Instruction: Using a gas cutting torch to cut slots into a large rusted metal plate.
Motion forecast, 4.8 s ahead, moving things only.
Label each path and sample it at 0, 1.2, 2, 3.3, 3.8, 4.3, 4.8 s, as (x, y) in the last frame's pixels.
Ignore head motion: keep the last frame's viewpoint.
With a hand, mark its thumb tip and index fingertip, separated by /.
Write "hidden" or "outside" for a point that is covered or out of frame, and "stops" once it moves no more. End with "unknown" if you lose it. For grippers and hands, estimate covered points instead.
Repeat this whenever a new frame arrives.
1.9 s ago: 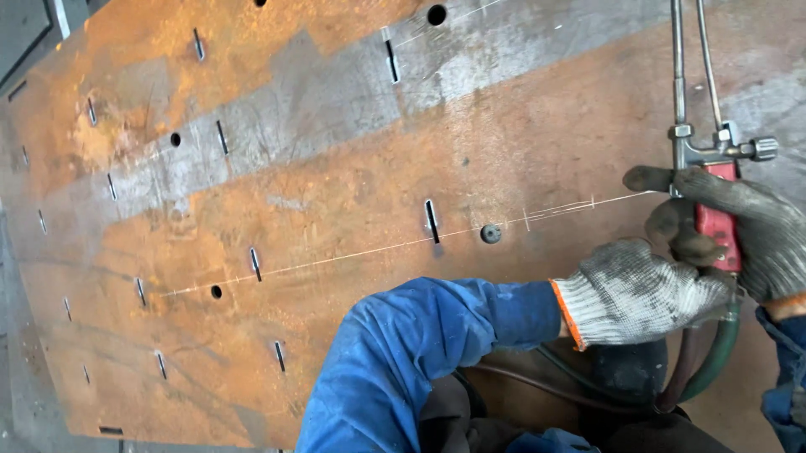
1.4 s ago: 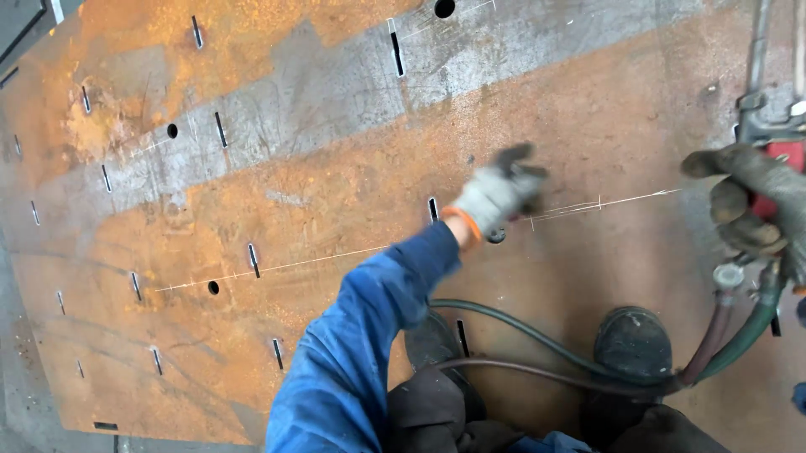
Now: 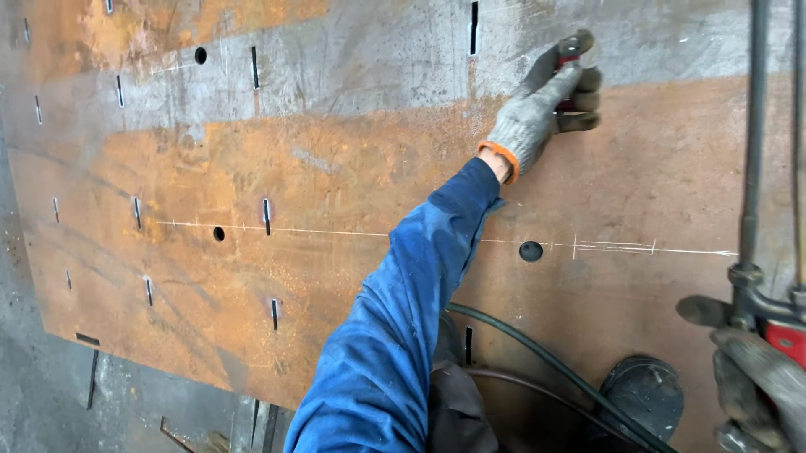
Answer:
gas cutting torch with red handle and hoses: hidden (693, 279) (690, 278) (768, 198) outside outside (795, 220)
left hand: (572, 69)/(581, 38) (562, 48)/(574, 73) (591, 131)/(595, 144) unknown

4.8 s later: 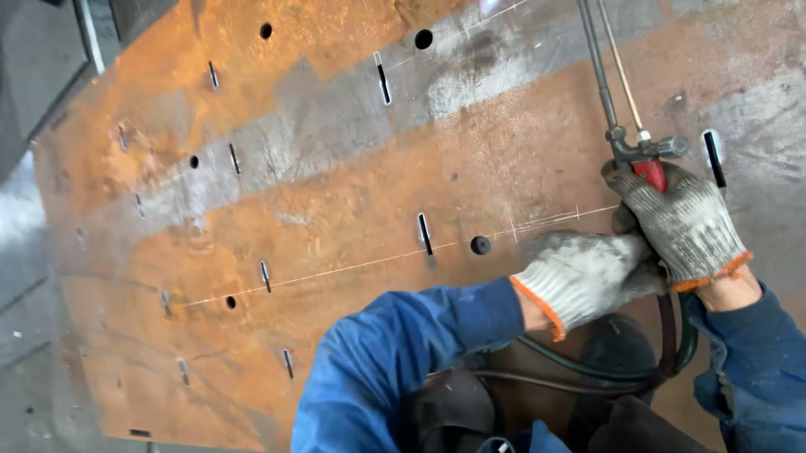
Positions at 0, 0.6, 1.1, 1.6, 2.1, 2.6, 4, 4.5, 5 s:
gas cutting torch with red handle and hoses: (645, 164) (657, 171) (656, 173) (658, 185) (660, 192) (651, 195) (632, 172) stops
left hand: (660, 295)/(626, 266) (651, 291)/(628, 276) (651, 296)/(625, 279) (638, 301)/(616, 276) (691, 205)/(673, 125) (689, 212)/(694, 161) (644, 161)/(655, 139) stops
right hand: (611, 183)/(622, 203) (622, 184)/(632, 191) (620, 188)/(625, 191) (621, 198)/(635, 201) (662, 237)/(664, 216) (656, 249)/(664, 233) (616, 230)/(622, 241) (609, 223)/(617, 243) (608, 221)/(619, 241)

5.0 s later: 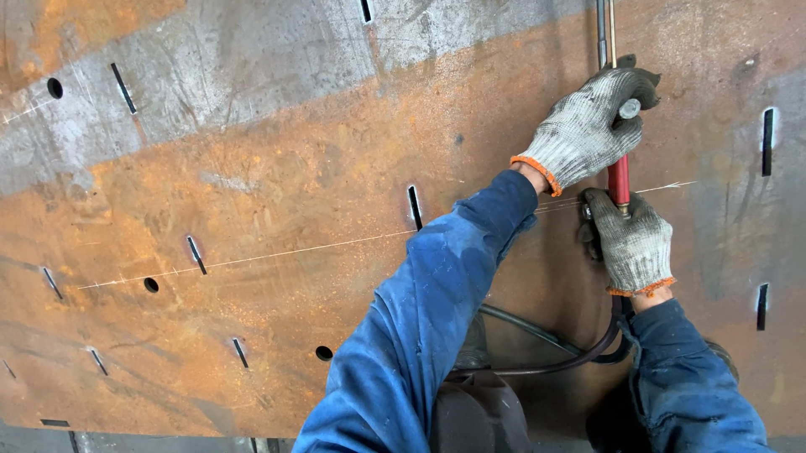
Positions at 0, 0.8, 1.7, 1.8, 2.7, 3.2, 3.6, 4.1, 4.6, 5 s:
left hand: (635, 122)/(649, 92) (632, 125)/(645, 92) (632, 127)/(644, 93) (633, 128)/(644, 92) (630, 130)/(639, 88) (630, 129)/(639, 92) (630, 127)/(641, 96) (631, 121)/(644, 91) (628, 123)/(644, 95) (629, 128)/(645, 73)

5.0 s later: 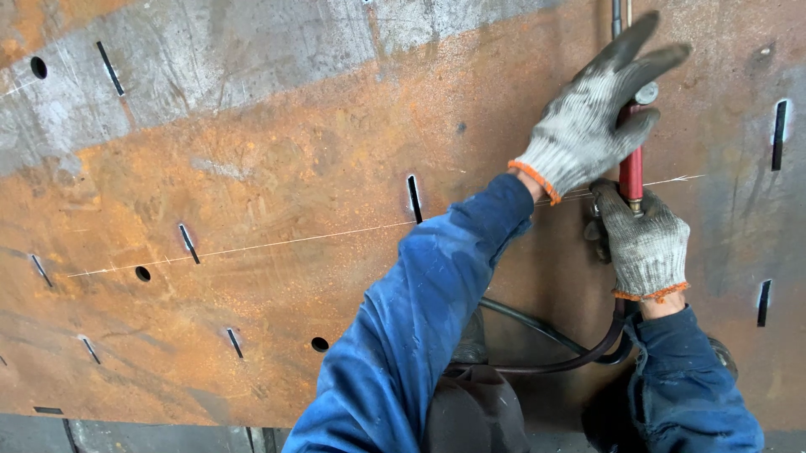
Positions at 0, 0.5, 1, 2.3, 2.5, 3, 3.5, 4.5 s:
left hand: (649, 114)/(674, 54) (605, 230)/(590, 194) (598, 221)/(588, 200) (616, 125)/(626, 104) (612, 123)/(624, 100) (606, 124)/(619, 105) (611, 125)/(620, 103) (669, 107)/(659, 44)

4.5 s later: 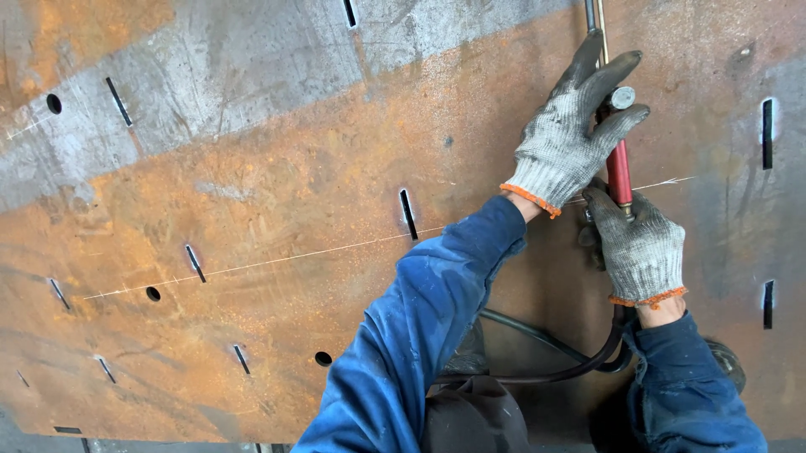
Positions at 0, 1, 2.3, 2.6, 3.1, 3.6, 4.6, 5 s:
left hand: (644, 116)/(629, 58) (638, 111)/(643, 69) (639, 112)/(642, 68) (640, 111)/(642, 67) (639, 112)/(640, 69) stops

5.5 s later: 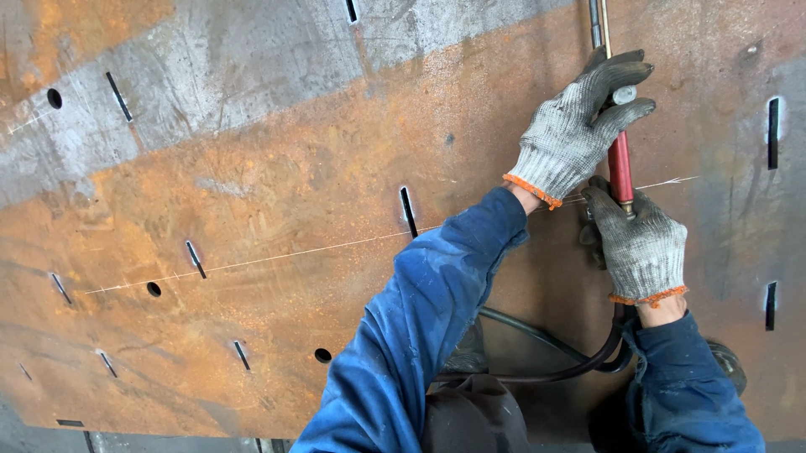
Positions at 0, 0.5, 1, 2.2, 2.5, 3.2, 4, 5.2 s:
gas cutting torch with red handle and hoses: (615, 117) (619, 137) (636, 124) (622, 118) stops
left hand: (648, 111)/(642, 71) (656, 135)/(649, 93) (664, 134)/(659, 83) (659, 115)/(652, 70) (659, 112)/(652, 70) (660, 113)/(650, 71) stops
right hand: (593, 194)/(599, 199) (595, 219)/(599, 217) (618, 220)/(631, 211) (601, 198)/(607, 192) stops

